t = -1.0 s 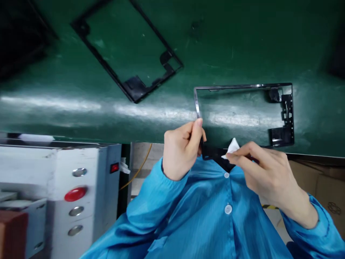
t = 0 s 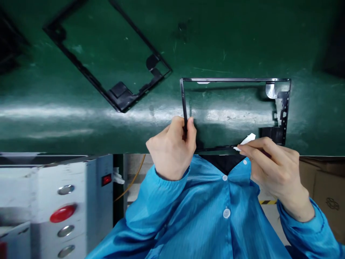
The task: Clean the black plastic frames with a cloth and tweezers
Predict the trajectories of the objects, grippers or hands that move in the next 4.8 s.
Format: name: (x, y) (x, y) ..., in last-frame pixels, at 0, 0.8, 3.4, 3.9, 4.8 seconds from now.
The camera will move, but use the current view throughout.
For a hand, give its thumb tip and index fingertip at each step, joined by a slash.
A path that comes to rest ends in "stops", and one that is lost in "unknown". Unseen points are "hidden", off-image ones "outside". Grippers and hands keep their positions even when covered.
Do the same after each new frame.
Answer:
black plastic frame: (235, 115) (228, 118) hidden hidden hidden
black plastic frame: (108, 47) (108, 47) (108, 47) (118, 59) outside
small white cloth: (247, 140) (222, 141) (311, 123) (286, 103) (237, 44)
right hand: (253, 150)/(239, 150) (213, 151)/(214, 160) (309, 123)/(297, 118) (281, 102)/(271, 109) outside

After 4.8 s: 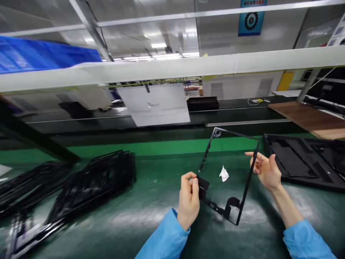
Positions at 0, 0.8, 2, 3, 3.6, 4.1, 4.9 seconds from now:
black plastic frame: (229, 175) (256, 201) (249, 208) (252, 205) (252, 202) (250, 190) (252, 190)
left hand: (195, 180)/(195, 179) (225, 193)/(224, 193) (224, 193)/(225, 196) (225, 193)/(225, 194) (221, 191)/(222, 194) (221, 191)/(220, 194) (224, 191)/(223, 192)
right hand: (272, 154)/(245, 156) (235, 173)/(232, 184) (233, 182)/(229, 189) (235, 180)/(230, 188) (228, 180)/(226, 187) (230, 178)/(226, 187) (234, 177)/(229, 185)

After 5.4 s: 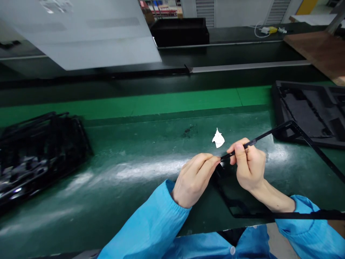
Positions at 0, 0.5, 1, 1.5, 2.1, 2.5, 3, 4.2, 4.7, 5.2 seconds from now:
black plastic frame: (283, 176) (282, 174) (276, 177) (278, 177) (286, 180) (283, 181) (282, 184) (279, 175) (280, 173) (286, 186)
left hand: (215, 163)/(220, 160) (216, 164)/(220, 167) (215, 167)/(218, 169) (216, 163)/(218, 166) (215, 161)/(218, 161) (219, 164)/(220, 164) (216, 162)/(216, 167) (216, 162)/(215, 168) (216, 164)/(217, 166) (217, 164)/(219, 165)
right hand: (238, 144)/(229, 153) (241, 141)/(230, 152) (233, 146)/(225, 157) (239, 140)/(229, 153) (245, 143)/(234, 153) (240, 147)/(230, 155) (238, 149)/(228, 158) (230, 148)/(223, 155) (231, 145)/(224, 156) (227, 153)/(223, 162)

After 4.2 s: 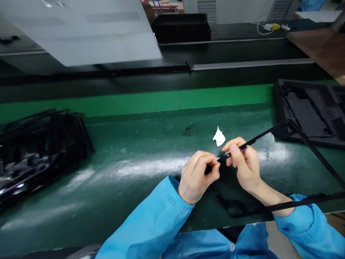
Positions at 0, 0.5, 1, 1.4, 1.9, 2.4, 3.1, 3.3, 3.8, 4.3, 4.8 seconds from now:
black plastic frame: (280, 174) (281, 172) (287, 185) (287, 180) (286, 178) (284, 184) (286, 175) (288, 185) (288, 173) stops
right hand: (231, 146)/(224, 154) (232, 143)/(225, 155) (228, 152)/(223, 161) (230, 150)/(224, 159) (230, 151)/(224, 159) (226, 152)/(223, 162) (231, 148)/(224, 158) (228, 152)/(224, 162) (234, 148)/(226, 158) stops

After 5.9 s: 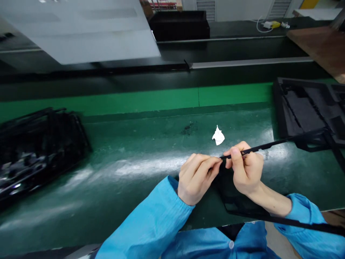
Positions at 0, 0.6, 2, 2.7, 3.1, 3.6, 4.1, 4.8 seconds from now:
black plastic frame: (288, 183) (287, 178) (283, 171) (288, 177) (287, 176) (287, 182) (288, 175) (286, 179)
left hand: (217, 161)/(220, 162) (217, 161)/(219, 164) (212, 160)/(213, 166) (216, 160)/(219, 162) (217, 159)/(219, 162) (215, 159)/(217, 164) (217, 162)/(219, 162) (215, 159)/(216, 163)
right hand: (233, 149)/(225, 158) (232, 149)/(225, 158) (239, 139)/(229, 152) (236, 146)/(227, 156) (237, 143)/(228, 155) (233, 147)/(224, 157) (238, 144)/(229, 155) (234, 147)/(225, 158)

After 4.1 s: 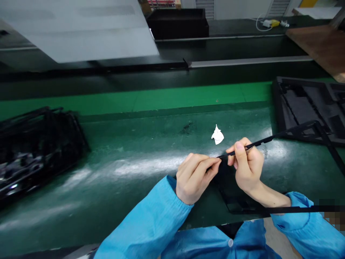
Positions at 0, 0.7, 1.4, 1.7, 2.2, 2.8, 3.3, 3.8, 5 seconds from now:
black plastic frame: (287, 174) (285, 178) (288, 179) (286, 174) (289, 174) (288, 174) (288, 169) (293, 175) (292, 183)

